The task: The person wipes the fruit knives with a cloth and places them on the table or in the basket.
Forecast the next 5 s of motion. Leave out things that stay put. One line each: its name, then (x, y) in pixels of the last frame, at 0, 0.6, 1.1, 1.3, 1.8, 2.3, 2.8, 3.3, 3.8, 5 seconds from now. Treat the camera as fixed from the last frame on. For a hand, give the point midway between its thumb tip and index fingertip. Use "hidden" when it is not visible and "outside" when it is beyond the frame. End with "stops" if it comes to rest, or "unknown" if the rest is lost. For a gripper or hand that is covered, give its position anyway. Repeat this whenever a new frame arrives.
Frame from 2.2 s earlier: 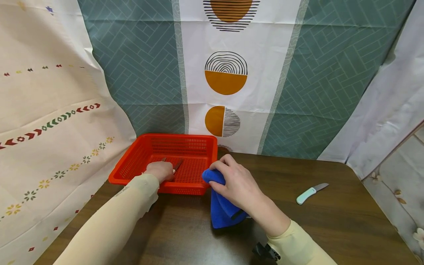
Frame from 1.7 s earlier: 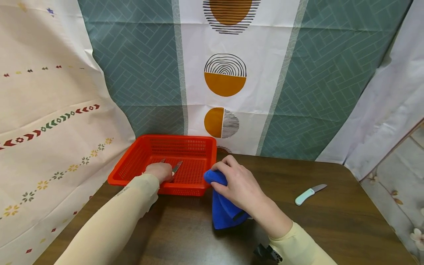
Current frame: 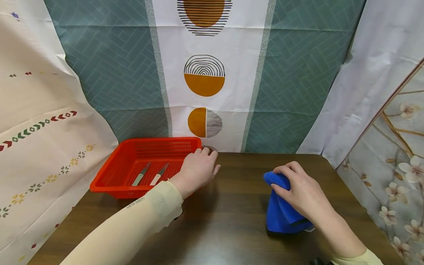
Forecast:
light blue-handled fruit knife: (291, 183) (291, 183) (291, 183) (291, 183) (291, 183) (291, 183) (297, 179) (298, 180) (296, 181) (271, 174)
blue cloth: (282, 205) (297, 207) (308, 208) (311, 208) (319, 209) (321, 209) (323, 209) (323, 209) (324, 208) (309, 202)
left hand: (214, 162) (238, 170) (259, 177) (266, 179) (279, 184) (287, 185) (291, 186) (289, 184) (285, 184) (261, 180)
right hand: (270, 180) (288, 183) (300, 182) (304, 182) (313, 182) (316, 182) (317, 182) (317, 181) (317, 181) (302, 175)

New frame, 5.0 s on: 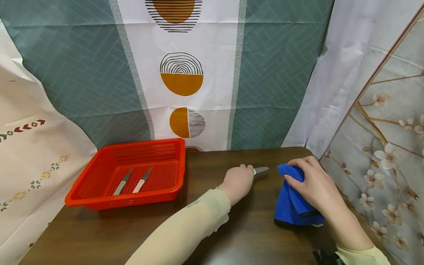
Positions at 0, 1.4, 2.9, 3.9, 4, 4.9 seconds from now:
light blue-handled fruit knife: (254, 172) (200, 188) (189, 195) stops
blue cloth: (292, 197) (249, 197) (226, 203) (214, 215) (214, 215) (219, 210)
left hand: (246, 178) (198, 196) (188, 203) (190, 205) stops
right hand: (284, 170) (240, 172) (214, 180) (202, 193) (202, 193) (208, 187)

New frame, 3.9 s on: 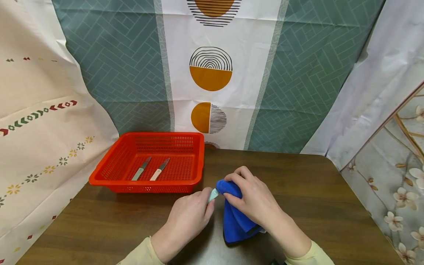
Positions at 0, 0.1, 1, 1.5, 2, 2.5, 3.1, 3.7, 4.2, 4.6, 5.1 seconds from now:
blue cloth: (235, 213) (235, 213) (239, 209) (245, 204) (252, 199) (241, 205) (235, 213) (240, 208) (247, 204) (252, 199) (246, 201)
right hand: (223, 190) (223, 190) (229, 185) (236, 179) (244, 174) (231, 183) (223, 192) (230, 186) (237, 180) (243, 175) (237, 178)

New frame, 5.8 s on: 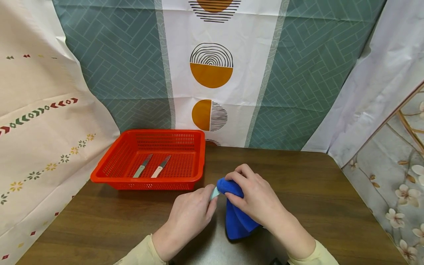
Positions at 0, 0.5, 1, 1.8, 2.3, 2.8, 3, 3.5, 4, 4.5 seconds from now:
blue cloth: (236, 210) (239, 208) (243, 205) (250, 199) (254, 195) stops
right hand: (224, 189) (227, 187) (233, 182) (242, 175) (246, 171) stops

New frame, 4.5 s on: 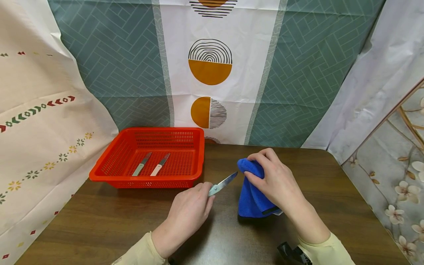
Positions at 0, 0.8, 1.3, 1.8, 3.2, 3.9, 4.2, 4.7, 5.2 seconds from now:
blue cloth: (252, 191) (247, 194) (240, 203) (237, 207) (248, 196) (252, 191) (245, 195) (236, 207) (238, 206)
right hand: (246, 167) (239, 173) (229, 183) (225, 187) (238, 174) (244, 168) (236, 174) (225, 187) (227, 185)

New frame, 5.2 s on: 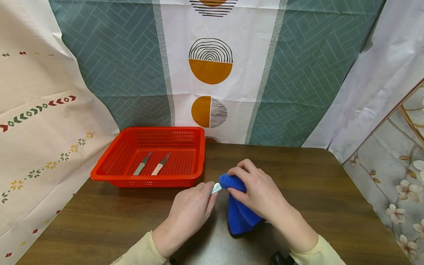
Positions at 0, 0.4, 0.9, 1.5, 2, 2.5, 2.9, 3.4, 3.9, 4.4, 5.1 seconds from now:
blue cloth: (239, 205) (241, 203) (246, 198) (252, 191) (244, 197) (237, 206) (238, 205) (243, 200) (248, 196) (252, 191) (254, 188)
left hand: (213, 195) (212, 195) (213, 194) (213, 194) (213, 194) (212, 195) (213, 194) (213, 194) (213, 194) (213, 195) (205, 189)
right hand: (227, 184) (231, 181) (236, 176) (244, 169) (234, 176) (226, 186) (227, 184) (232, 179) (238, 174) (244, 169) (247, 166)

